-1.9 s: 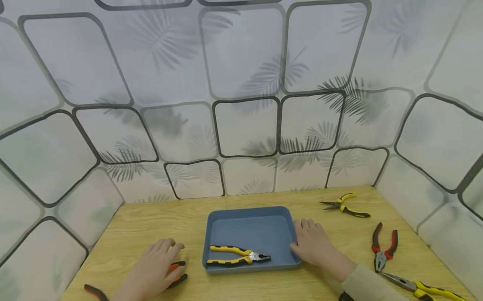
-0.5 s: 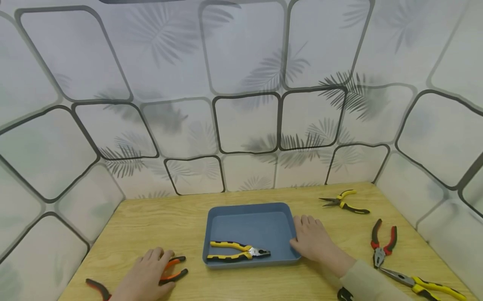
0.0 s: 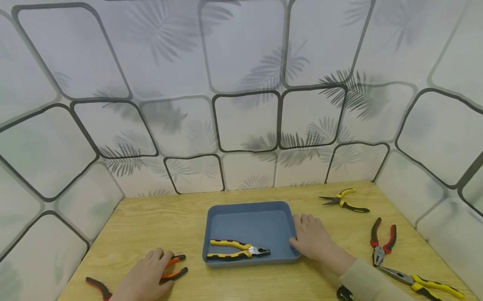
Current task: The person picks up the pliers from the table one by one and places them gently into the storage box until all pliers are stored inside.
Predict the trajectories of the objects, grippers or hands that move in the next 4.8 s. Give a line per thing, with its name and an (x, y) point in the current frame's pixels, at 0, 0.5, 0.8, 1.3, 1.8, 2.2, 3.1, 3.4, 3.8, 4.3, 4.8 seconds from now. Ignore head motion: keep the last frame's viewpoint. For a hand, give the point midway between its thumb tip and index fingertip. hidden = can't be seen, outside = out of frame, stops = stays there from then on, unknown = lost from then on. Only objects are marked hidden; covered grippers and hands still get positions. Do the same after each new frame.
orange and black long-nose pliers: (167, 267) (166, 267) (165, 267) (166, 267) (166, 265) (166, 264) (165, 254) (168, 251) (172, 247) (176, 241) (183, 238)
left hand: (176, 270) (176, 267) (177, 268) (176, 268) (178, 267) (178, 264) (181, 251) (183, 248) (188, 243) (193, 237) (200, 234)

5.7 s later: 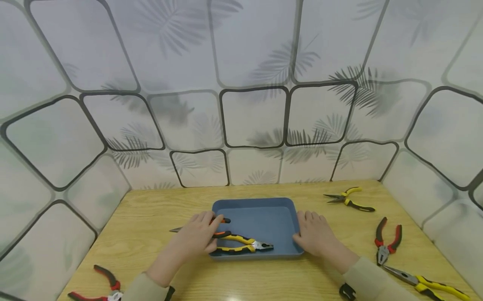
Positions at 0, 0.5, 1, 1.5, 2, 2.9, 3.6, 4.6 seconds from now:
orange and black long-nose pliers: (205, 229) (211, 227) (221, 226) (228, 224) (235, 225) (241, 227) (244, 230) (244, 230)
left hand: (220, 227) (227, 226) (235, 225) (243, 223) (250, 224) (256, 227) (254, 224) (251, 224)

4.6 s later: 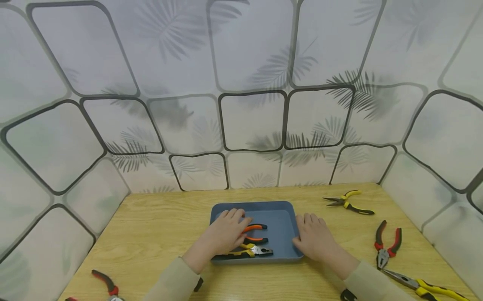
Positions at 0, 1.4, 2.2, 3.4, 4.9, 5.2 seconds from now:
left hand: (250, 227) (239, 226) (225, 230) (201, 234) (169, 241) (161, 245)

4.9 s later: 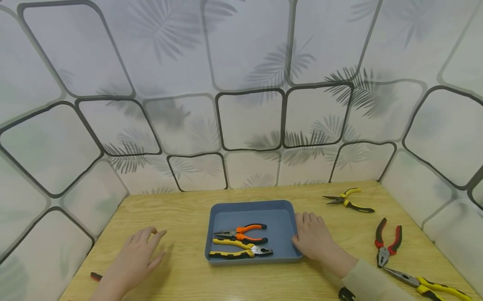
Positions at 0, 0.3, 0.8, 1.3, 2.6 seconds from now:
left hand: (168, 242) (160, 247) (146, 254) (137, 261) (113, 279)

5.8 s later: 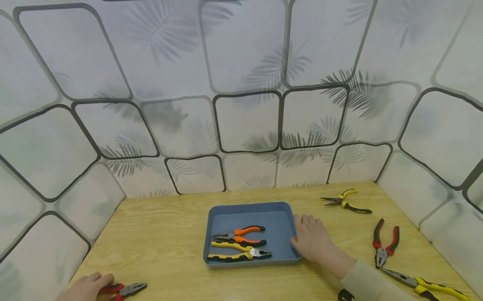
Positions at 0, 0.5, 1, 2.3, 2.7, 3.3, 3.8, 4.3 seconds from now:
red and black combination pliers: hidden hidden (119, 280) (128, 265) (132, 262) (137, 259) (142, 257) (147, 254)

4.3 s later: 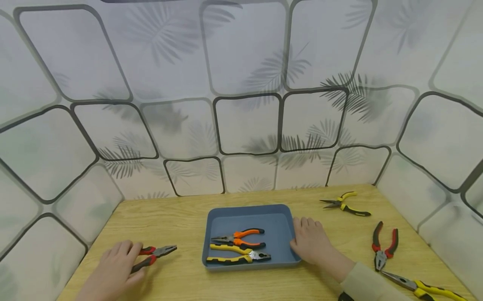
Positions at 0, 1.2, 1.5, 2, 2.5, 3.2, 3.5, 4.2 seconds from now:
red and black combination pliers: (146, 257) (161, 250) (166, 250) (176, 248) (187, 243) (196, 237) (201, 236) (211, 234)
left hand: (146, 260) (161, 256) (166, 254) (175, 250) (186, 246) (195, 239) (198, 237) (208, 234)

